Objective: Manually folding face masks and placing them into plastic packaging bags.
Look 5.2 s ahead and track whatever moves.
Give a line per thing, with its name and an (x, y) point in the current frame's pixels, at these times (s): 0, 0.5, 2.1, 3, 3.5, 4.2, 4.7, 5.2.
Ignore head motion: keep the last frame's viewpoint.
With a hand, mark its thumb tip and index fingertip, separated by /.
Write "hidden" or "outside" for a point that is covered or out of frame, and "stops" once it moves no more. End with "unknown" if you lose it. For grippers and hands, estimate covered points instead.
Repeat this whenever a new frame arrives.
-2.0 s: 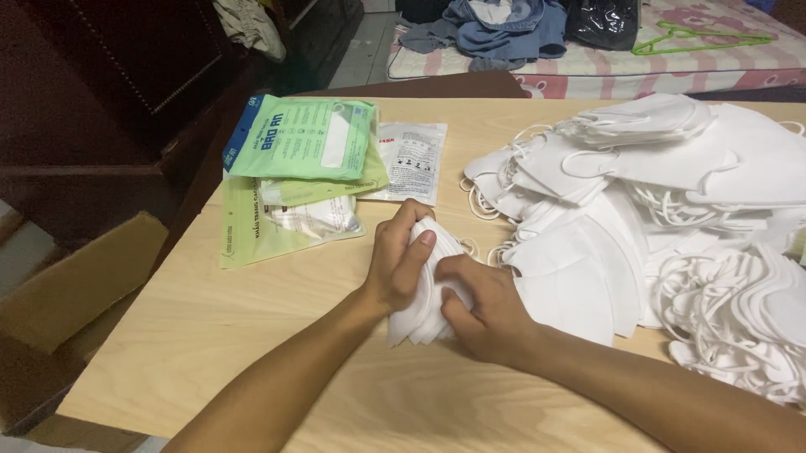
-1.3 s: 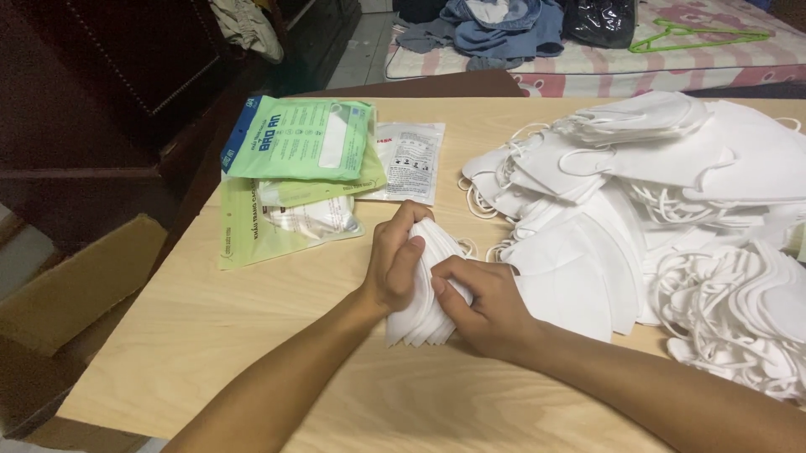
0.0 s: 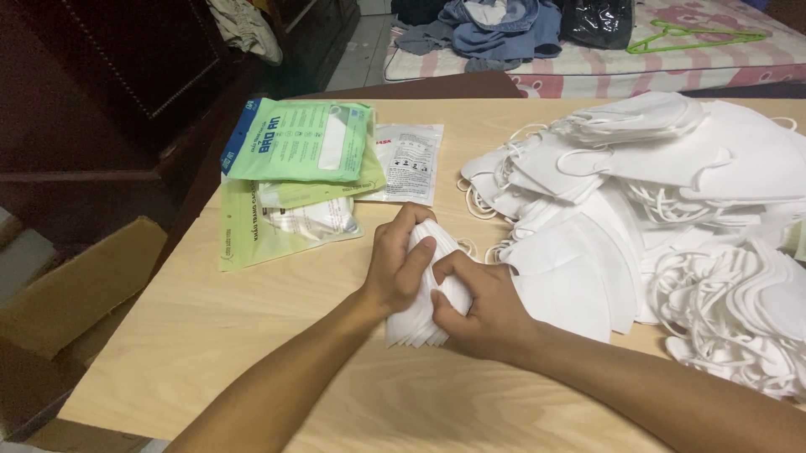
stack of white folded face masks: (426, 287) (425, 287) (462, 312) (442, 324) (450, 340) (444, 321) (417, 271) (416, 217)
light green mask packaging bag: hidden hidden outside outside outside outside (450, 113) (422, 112)
left hand: (429, 238)/(433, 232) (423, 233)/(433, 231) (450, 280)/(455, 272) (447, 298)/(455, 285) (452, 302)/(456, 287) (440, 280)/(443, 261) (398, 226)/(403, 203) (386, 192)/(381, 176)
right hand: (438, 290)/(441, 287) (445, 290)/(434, 287) (483, 256)/(499, 248) outside unknown

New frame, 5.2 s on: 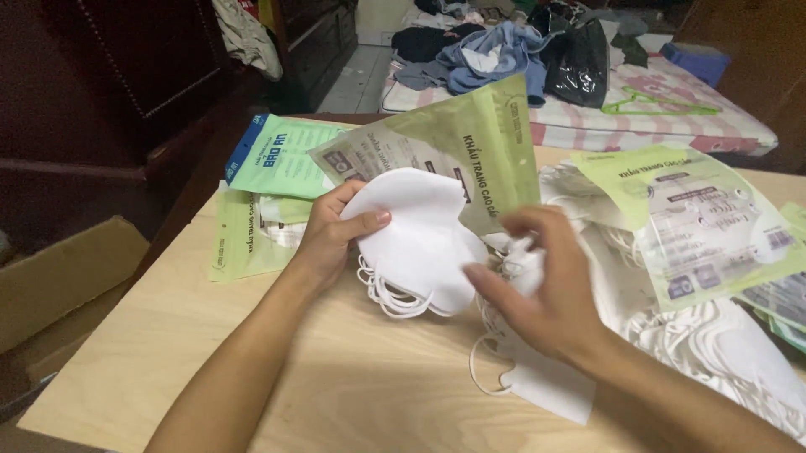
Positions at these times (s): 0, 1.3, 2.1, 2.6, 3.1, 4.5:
stack of white folded face masks: (416, 242) (437, 263) (433, 268) (538, 226) (506, 265) (501, 255)
light green mask packaging bag: (438, 151) (475, 205) (469, 193) (399, 244) (392, 245) (445, 157)
left hand: (390, 216)/(386, 200) (427, 260)/(430, 227) (427, 261)/(433, 230) (366, 228)/(347, 199) (444, 274)/(412, 263) (454, 257)/(454, 248)
right hand: (469, 269)/(508, 224) (462, 265)/(461, 253) (456, 280)/(460, 270) (556, 255)/(539, 235) (523, 280)/(521, 266) (488, 247)/(480, 230)

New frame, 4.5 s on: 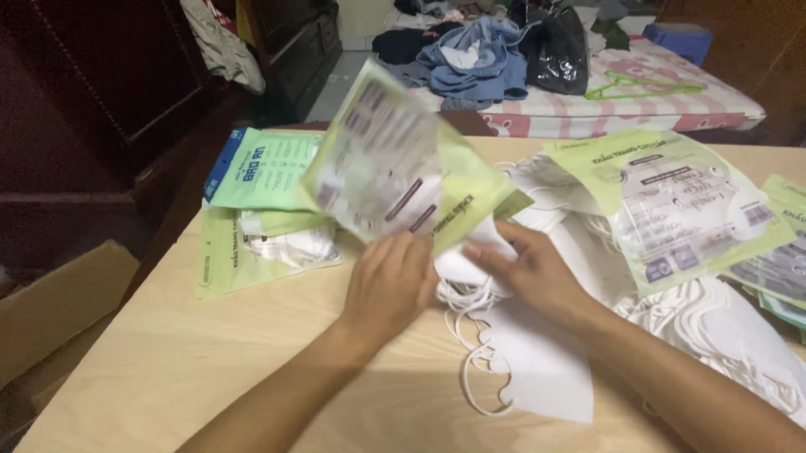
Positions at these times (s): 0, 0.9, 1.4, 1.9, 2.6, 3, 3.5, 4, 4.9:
stack of white folded face masks: (472, 255) (437, 181) (401, 200) (435, 187) (436, 186) (379, 152) (390, 169) (390, 188) (412, 183)
light green mask packaging bag: (405, 164) (444, 159) (406, 184) (439, 189) (439, 195) (377, 164) (399, 188) (401, 209) (420, 202)
left hand: (430, 261)/(430, 252) (422, 238)/(390, 215) (389, 208)/(392, 200) (427, 239)/(445, 253) (440, 256)/(453, 289) (387, 216)/(388, 212) (419, 254)/(400, 205) (390, 252)/(380, 211) (388, 256)/(388, 214)
right hand: (458, 249)/(451, 232) (469, 245)/(461, 234) (451, 263)/(443, 256) (438, 270)/(436, 270) (433, 272)/(436, 283) (450, 255)/(453, 250) (480, 209)/(473, 217) (463, 228)/(466, 249) (459, 218)/(460, 215)

